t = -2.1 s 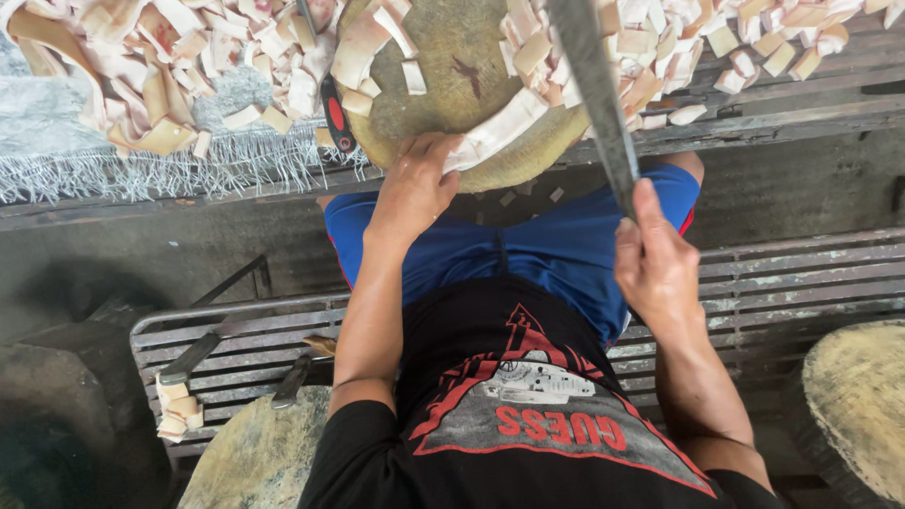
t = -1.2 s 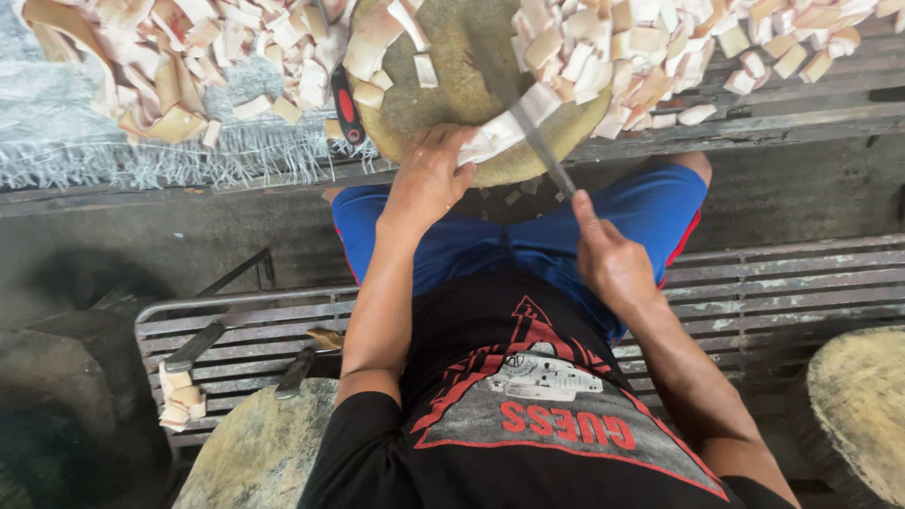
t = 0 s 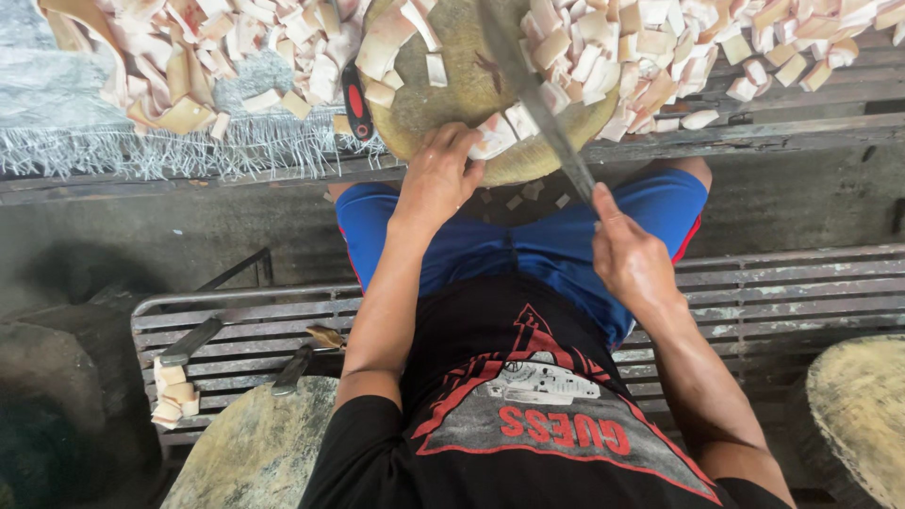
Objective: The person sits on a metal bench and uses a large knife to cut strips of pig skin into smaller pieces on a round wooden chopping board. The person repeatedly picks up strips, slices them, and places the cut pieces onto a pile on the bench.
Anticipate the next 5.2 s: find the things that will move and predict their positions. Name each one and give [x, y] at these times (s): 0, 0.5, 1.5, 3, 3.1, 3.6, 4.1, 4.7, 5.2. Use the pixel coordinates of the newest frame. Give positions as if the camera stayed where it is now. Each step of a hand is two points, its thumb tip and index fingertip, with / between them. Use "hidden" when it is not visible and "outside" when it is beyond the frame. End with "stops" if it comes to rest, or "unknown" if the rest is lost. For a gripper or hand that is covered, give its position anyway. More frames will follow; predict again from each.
large knife with wooden handle: [549, 130] [537, 142] [522, 123] outside outside [646, 21] [692, 58] [583, 97] [563, 111]
strip of pig skin: [493, 136] [495, 139] [492, 91] hidden hidden hidden hidden hidden hidden
strip of pig skin: [382, 41] [382, 41] [382, 41] outside outside [511, 64] [519, 109] [528, 107] [521, 115]
left hand: [479, 163]/[478, 136] [485, 160]/[482, 140] [392, 73]/[358, 28] outside outside [486, 73]/[487, 44] [481, 145]/[489, 106] [501, 143]/[500, 114] [491, 162]/[498, 129]
right hand: [602, 231]/[604, 187] [591, 236]/[587, 189] [617, 213]/[598, 172] [614, 65]/outside [606, 75]/[623, 1] [619, 143]/[644, 78] [645, 200]/[678, 160] [608, 211]/[614, 161] [598, 222]/[599, 172]

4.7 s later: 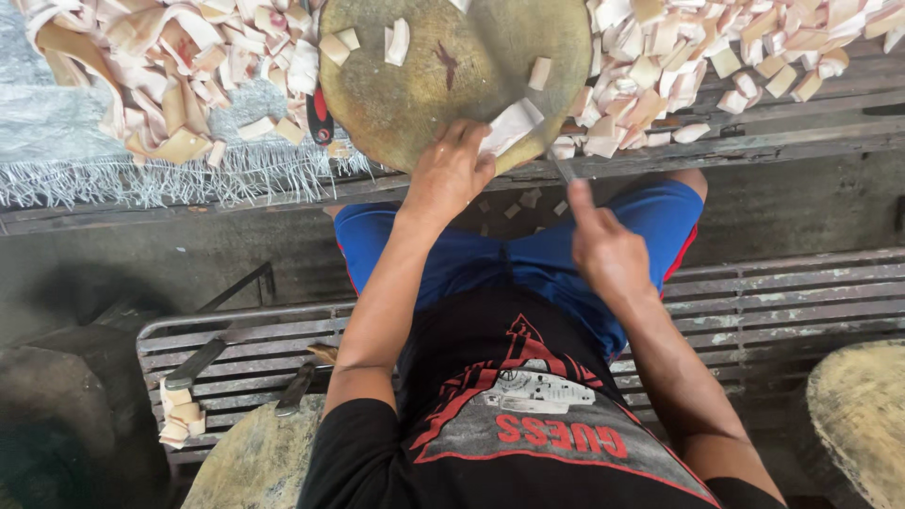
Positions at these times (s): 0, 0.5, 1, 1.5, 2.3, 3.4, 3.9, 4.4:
large knife with wooden handle: [544, 134] [528, 146] [521, 158] [512, 166] [512, 78] outside stops
strip of pig skin: [509, 127] [503, 136] [498, 144] [485, 153] hidden hidden hidden hidden
left hand: [487, 160]/[484, 133] [477, 179]/[483, 147] [487, 179]/[481, 152] [487, 184]/[471, 153] [448, 101]/[429, 55] unknown
right hand: [593, 224]/[595, 177] [583, 235]/[581, 187] [574, 249]/[567, 200] [577, 246]/[569, 203] [590, 100]/[593, 46] unknown

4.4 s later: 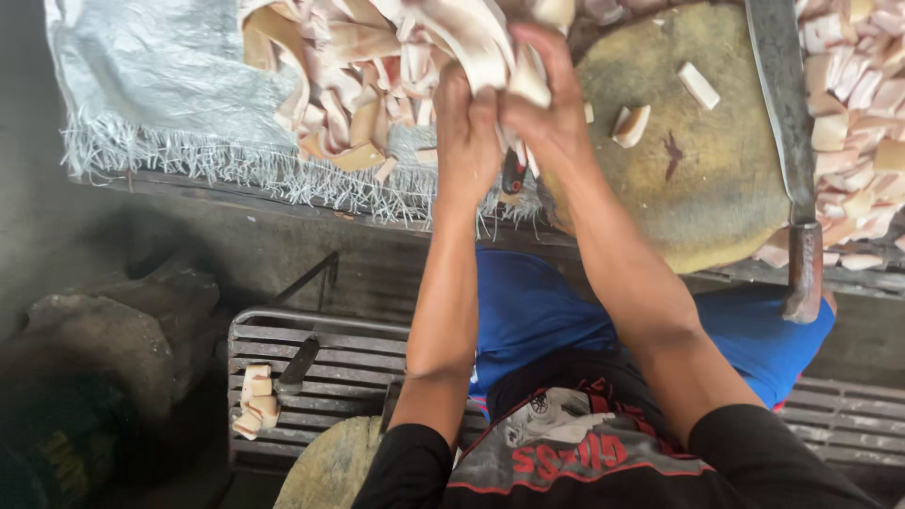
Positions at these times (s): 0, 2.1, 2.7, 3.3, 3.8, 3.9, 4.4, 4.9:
large knife with wooden handle: [792, 141] [792, 141] [792, 141] [810, 168] outside outside outside outside
bunch of pig skin strips: [481, 49] [460, 67] [529, 110] stops
strip of pig skin: hidden hidden hidden [569, 134] [702, 195] [718, 190] [676, 172] [684, 175]
left hand: [485, 84]/[490, 55] [440, 53]/[394, 2] [485, 83]/[430, 28] [549, 214]/[531, 148] [678, 203]/[691, 205] [701, 196]/[689, 209] [631, 185]/[631, 163] [633, 209]/[641, 169]
right hand: [510, 103]/[521, 35] [456, 14]/outside [637, 80]/[649, 34] [722, 157]/[736, 142] [778, 256]/[805, 221] [800, 264]/[844, 224] [779, 289]/[825, 253] [776, 297]/[805, 257]

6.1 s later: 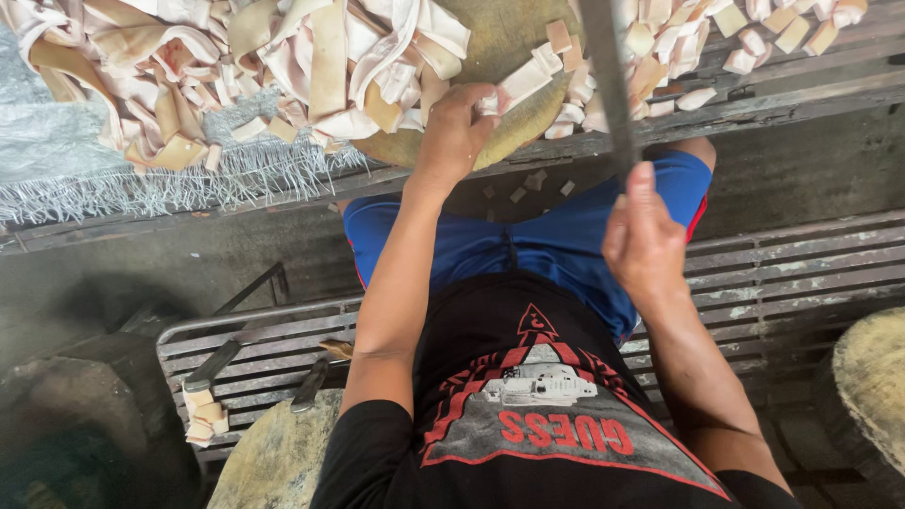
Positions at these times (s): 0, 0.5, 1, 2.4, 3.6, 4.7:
large knife with wooden handle: [612, 92] [580, 95] [541, 127] [643, 76] [602, 82] [554, 116]
strip of pig skin: [518, 85] [514, 91] [503, 102] hidden hidden hidden
strip of pig skin: hidden hidden hidden [521, 88] [513, 111] [522, 104]
left hand: [492, 119]/[489, 89] [507, 115]/[500, 87] [473, 111]/[460, 68] [508, 125]/[520, 80] [478, 146]/[480, 117] [499, 133]/[499, 125]
right hand: [620, 204]/[636, 157] [605, 211]/[611, 162] [593, 232]/[597, 185] [649, 175]/[671, 125] [631, 196]/[643, 149] [597, 220]/[598, 175]

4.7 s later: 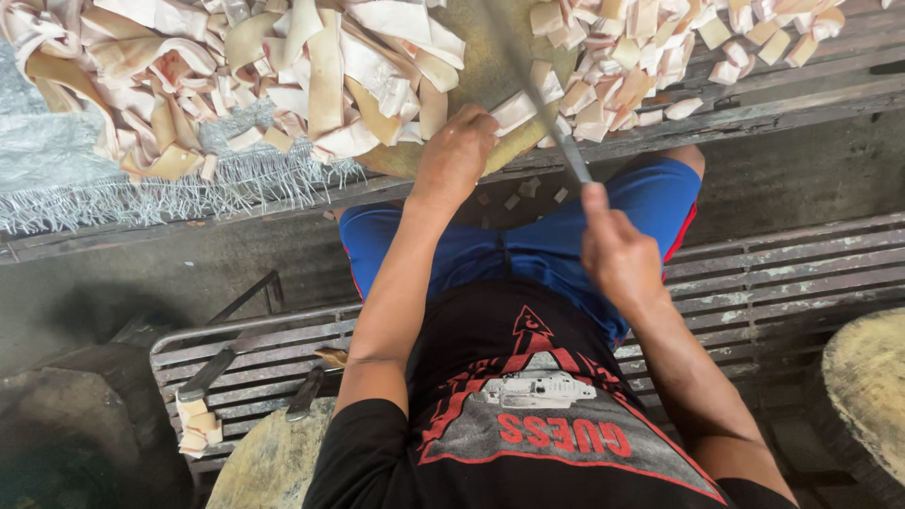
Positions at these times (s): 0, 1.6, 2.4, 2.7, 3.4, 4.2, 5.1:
large knife with wooden handle: [549, 120] [598, 79] [564, 146] [539, 130] [618, 101] [606, 114] [647, 104]
strip of pig skin: hidden hidden [498, 141] [504, 135] [535, 83] [513, 92] [521, 121]
right hand: [593, 223]/[593, 178] [623, 179]/[629, 131] [599, 233]/[609, 186] [583, 223]/[586, 177] [634, 198]/[654, 150] [610, 208]/[626, 167] [638, 203]/[662, 166]

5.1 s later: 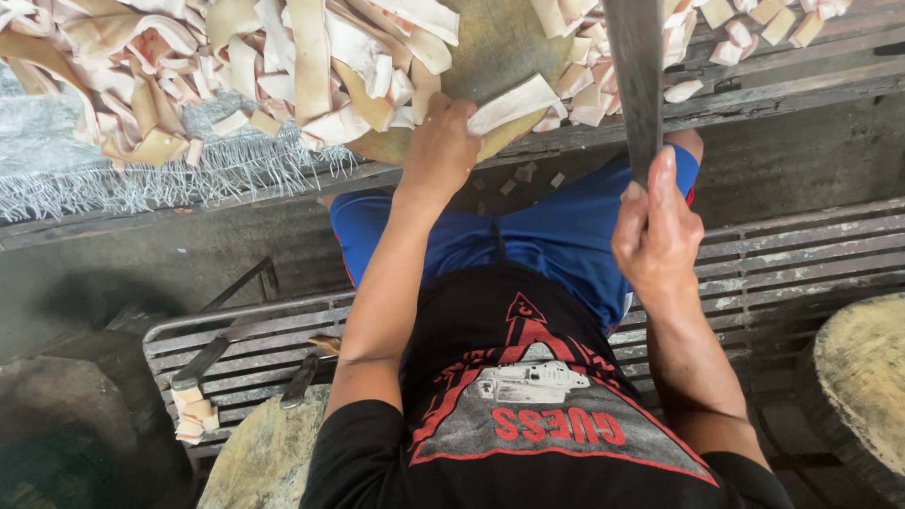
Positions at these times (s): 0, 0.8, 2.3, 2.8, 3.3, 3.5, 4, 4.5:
large knife with wooden handle: [639, 85] [591, 86] [611, 119] [598, 130] [563, 113] [596, 69] [666, 74] [615, 84]
strip of pig skin: hidden hidden hidden hidden outside [509, 55] [521, 102] [515, 108]
left hand: [472, 137]/[470, 111] [489, 125]/[485, 102] unknown
right hand: [631, 189]/[655, 149] [615, 197]/[627, 152] [624, 211]/[642, 166] [618, 233]/[632, 191] [616, 202]/[614, 161] [631, 159]/[633, 113] [653, 179]/[684, 141] [619, 199]/[639, 155]

